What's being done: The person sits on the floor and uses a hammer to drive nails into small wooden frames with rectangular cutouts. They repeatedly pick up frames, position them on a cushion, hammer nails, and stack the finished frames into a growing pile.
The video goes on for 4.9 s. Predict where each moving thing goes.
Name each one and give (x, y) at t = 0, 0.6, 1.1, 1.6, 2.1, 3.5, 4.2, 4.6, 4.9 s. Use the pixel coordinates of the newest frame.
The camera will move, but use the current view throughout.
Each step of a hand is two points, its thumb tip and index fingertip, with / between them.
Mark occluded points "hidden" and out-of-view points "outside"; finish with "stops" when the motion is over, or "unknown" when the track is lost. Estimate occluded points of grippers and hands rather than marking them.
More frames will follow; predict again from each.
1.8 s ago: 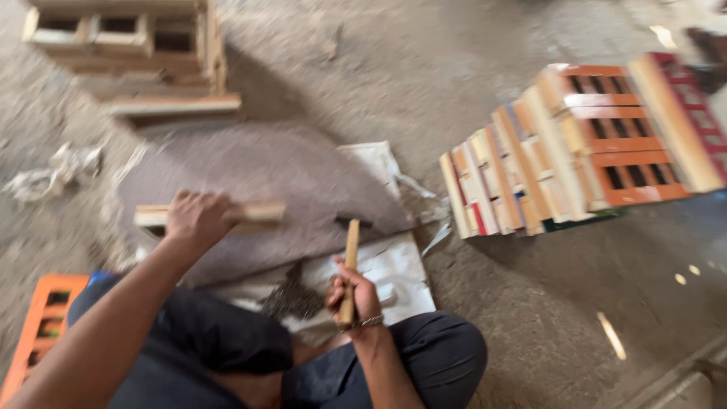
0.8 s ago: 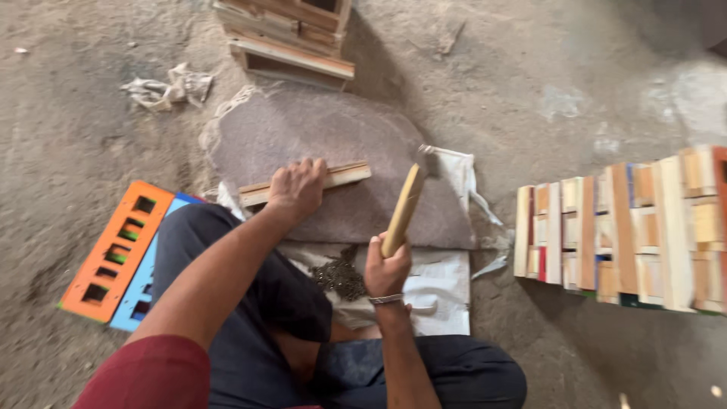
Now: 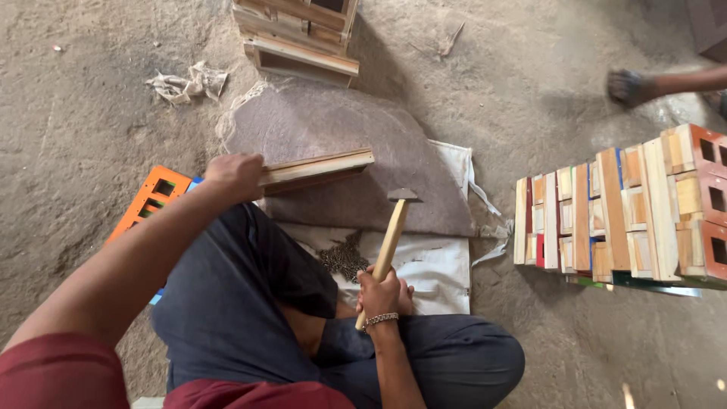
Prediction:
wooden-handled hammer: (389, 250) (371, 195) (352, 204) (407, 215) (403, 226) stops
rectangular wooden box frame: (309, 170) (357, 167) (356, 166) (332, 171) (332, 171) (332, 171) (332, 171) (323, 166) (320, 170)
orange plate with rectangular cutouts: (141, 216) (141, 216) (141, 216) (141, 216) (139, 219) (347, 178) (324, 177) (327, 169) (322, 172)
left hand: (270, 193)/(269, 169) (325, 182)/(321, 155) (323, 180)/(318, 158) (239, 139)/(220, 116) (154, 226)/(134, 219) (332, 162)/(330, 145) (284, 197)/(267, 142) (278, 186)/(271, 133) (279, 185)/(282, 142)
right hand: (363, 273)/(369, 270) (348, 246)/(355, 247) (337, 248)/(344, 249) (391, 227)/(400, 236) (384, 232)/(386, 240) (388, 220)/(420, 205) (357, 210)/(384, 174) (364, 197)/(377, 154) (375, 195)/(362, 148)

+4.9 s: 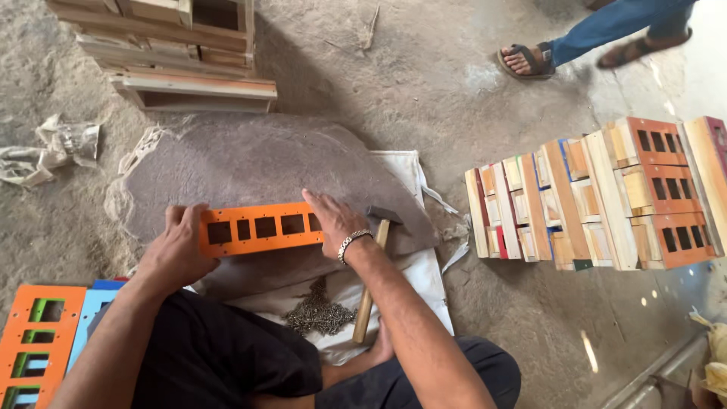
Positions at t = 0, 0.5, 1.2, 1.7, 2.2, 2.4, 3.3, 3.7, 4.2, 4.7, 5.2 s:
wooden-handled hammer: (373, 270) (373, 270) (373, 270) (374, 264) (374, 270) (375, 270) (373, 269) (379, 260) (368, 261) (354, 254) (351, 249)
left hand: (218, 258)/(207, 204) (226, 253)/(196, 215) (227, 244)/(199, 226) (323, 323)/(324, 316) (330, 323)/(322, 319) (329, 316)/(320, 311) (312, 206)/(311, 200) (314, 209)/(314, 205) (314, 207)/(314, 205) (313, 207)/(311, 188) (312, 206)/(304, 182)
right hand: (335, 235)/(307, 187) (311, 250)/(337, 187) (342, 276)/(370, 237) (347, 303)/(380, 273) (347, 302)/(375, 275) (347, 302)/(375, 275) (345, 298)/(370, 273) (364, 278)/(362, 268) (355, 295)/(368, 267) (351, 292)/(366, 256) (349, 289)/(360, 253)

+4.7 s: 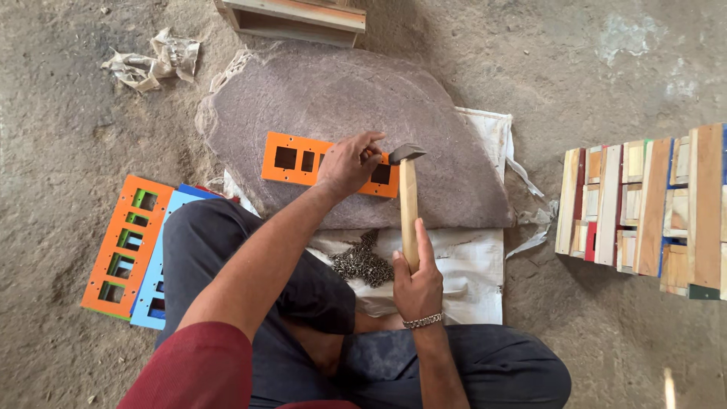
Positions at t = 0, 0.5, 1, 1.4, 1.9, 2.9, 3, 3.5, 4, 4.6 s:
wooden-handled hammer: (409, 214) (407, 207) (403, 207) (442, 173) (421, 188) (430, 233) (436, 245) (436, 251) stops
rectangular wooden box frame: (331, 168) (331, 168) (331, 168) (331, 168) (331, 168) (331, 168) (331, 168) (346, 171) (352, 170) (352, 170)
orange plate with rectangular cutouts: (331, 165) (331, 165) (331, 165) (331, 165) (331, 165) (331, 165) (331, 165) (346, 166) stops
left hand: (378, 157)/(381, 136) (378, 155)/(374, 129) (378, 155)/(373, 129) (367, 154)/(369, 117) (365, 151)/(367, 120) (358, 146)/(361, 114) (336, 158)/(336, 113) (282, 185)/(299, 115) (366, 279)/(374, 263) (381, 271)/(379, 270)
right hand: (398, 252)/(422, 219) (396, 248)/(416, 214) (396, 250)/(417, 217) (424, 239)/(456, 205) (408, 239)/(435, 211) (406, 267)/(438, 240) (414, 269)/(445, 244) (425, 260)/(440, 239) stops

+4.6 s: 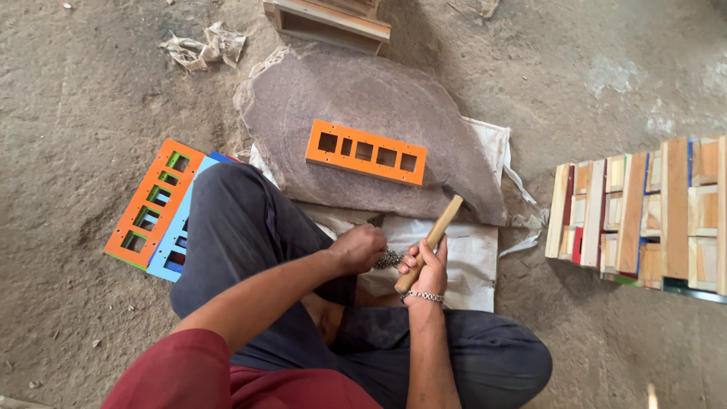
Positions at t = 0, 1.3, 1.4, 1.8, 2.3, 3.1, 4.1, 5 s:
wooden-handled hammer: (434, 236) (417, 207) (398, 196) (368, 175) (362, 167) (357, 169) (471, 81) (363, 160)
left hand: (383, 252)/(381, 251) (333, 126)/(339, 127) (333, 125)/(340, 127) (334, 129)/(339, 128) (332, 126)/(332, 103) (332, 128)/(326, 100) (321, 115)/(317, 95) (318, 110)/(315, 96)
right hand: (424, 241)/(435, 229) (391, 241)/(423, 215) (380, 238)/(410, 210) (357, 214)/(379, 180) (355, 207)/(373, 174) (351, 209)/(367, 175) (407, 171)/(458, 144) (357, 202)/(373, 169)

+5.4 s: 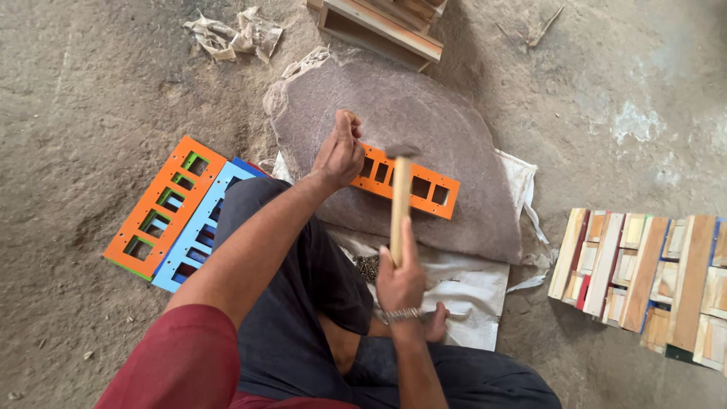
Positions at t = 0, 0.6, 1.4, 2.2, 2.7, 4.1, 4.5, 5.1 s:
wooden-handled hammer: (400, 207) (453, 280) (447, 279) (444, 243) (426, 240) hidden (441, 221) (443, 280)
rectangular wooden box frame: (398, 183) (391, 160) (394, 176) (393, 183) (393, 180) (370, 188) stops
orange plate with rectangular cutouts: (398, 180) (392, 156) (391, 187) (392, 196) (392, 194) (373, 186) stops
left hand: (357, 137)/(357, 118) (385, 191)/(371, 142) (385, 200)/(408, 164) (396, 207)/(394, 166) (396, 205)/(395, 163) unknown
right hand: (385, 252)/(410, 222) (429, 293)/(464, 277) (426, 291)/(457, 274) (423, 284)/(451, 254) (413, 282)/(442, 253) unknown

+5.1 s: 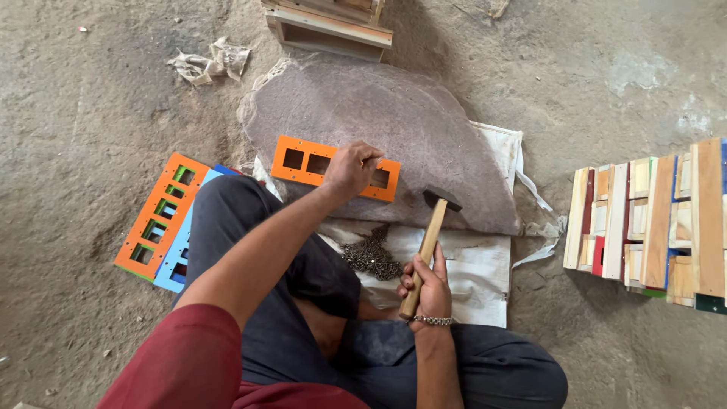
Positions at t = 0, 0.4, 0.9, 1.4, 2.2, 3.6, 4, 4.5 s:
wooden-handled hammer: (426, 252) (426, 251) (420, 219) (404, 206) (404, 203) (398, 199) (403, 201) (432, 249)
left hand: (380, 160)/(381, 157) (381, 163)/(383, 160) (383, 164)/(386, 162) (382, 161)/(381, 141) (382, 161)/(375, 138) (371, 157)/(370, 136) (373, 157)/(370, 138) (394, 238)/(400, 222)
right hand: (417, 259)/(432, 237) (419, 257)/(431, 237) (402, 254)/(433, 221) (394, 246)/(415, 210) (392, 245)/(414, 211) (394, 241)/(414, 213) (394, 240)/(416, 215) (414, 260)/(441, 239)

